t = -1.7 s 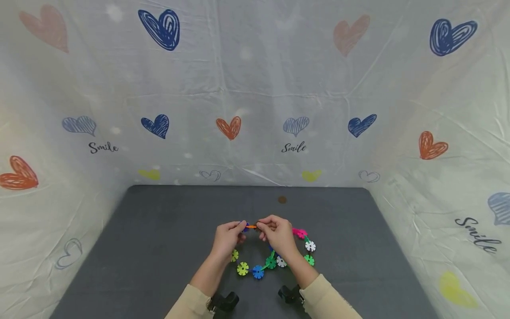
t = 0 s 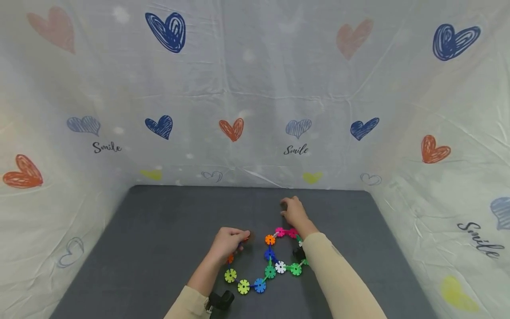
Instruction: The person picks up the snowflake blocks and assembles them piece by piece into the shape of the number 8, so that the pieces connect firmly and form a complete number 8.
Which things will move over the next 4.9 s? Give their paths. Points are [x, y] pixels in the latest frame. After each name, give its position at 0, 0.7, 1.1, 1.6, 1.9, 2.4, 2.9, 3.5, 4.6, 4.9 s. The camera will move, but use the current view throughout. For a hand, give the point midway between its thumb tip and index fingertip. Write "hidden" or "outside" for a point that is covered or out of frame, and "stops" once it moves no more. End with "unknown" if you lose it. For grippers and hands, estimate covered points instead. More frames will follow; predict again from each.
brown snowflake block: [284, 206] [276, 210] [259, 230] [259, 231] [259, 232] [260, 231] [260, 232] [257, 235] hidden hidden
left hand: [248, 235] [244, 229] [246, 229] [248, 229] [248, 229] [248, 229] [248, 230] [247, 233] [256, 246] [254, 245]
right hand: [279, 209] [270, 214] [257, 230] [257, 232] [257, 233] [258, 232] [258, 233] [263, 233] [263, 248] [263, 247]

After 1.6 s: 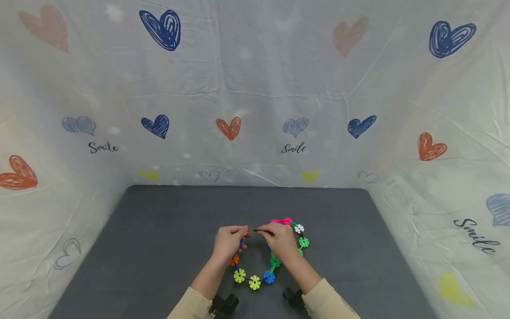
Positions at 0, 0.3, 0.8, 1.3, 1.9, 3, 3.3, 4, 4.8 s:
left hand: [246, 228] [246, 228] [246, 228] [246, 229] [245, 232] [254, 244] stops
right hand: [255, 231] [255, 231] [256, 230] [256, 232] [261, 232] [261, 246] stops

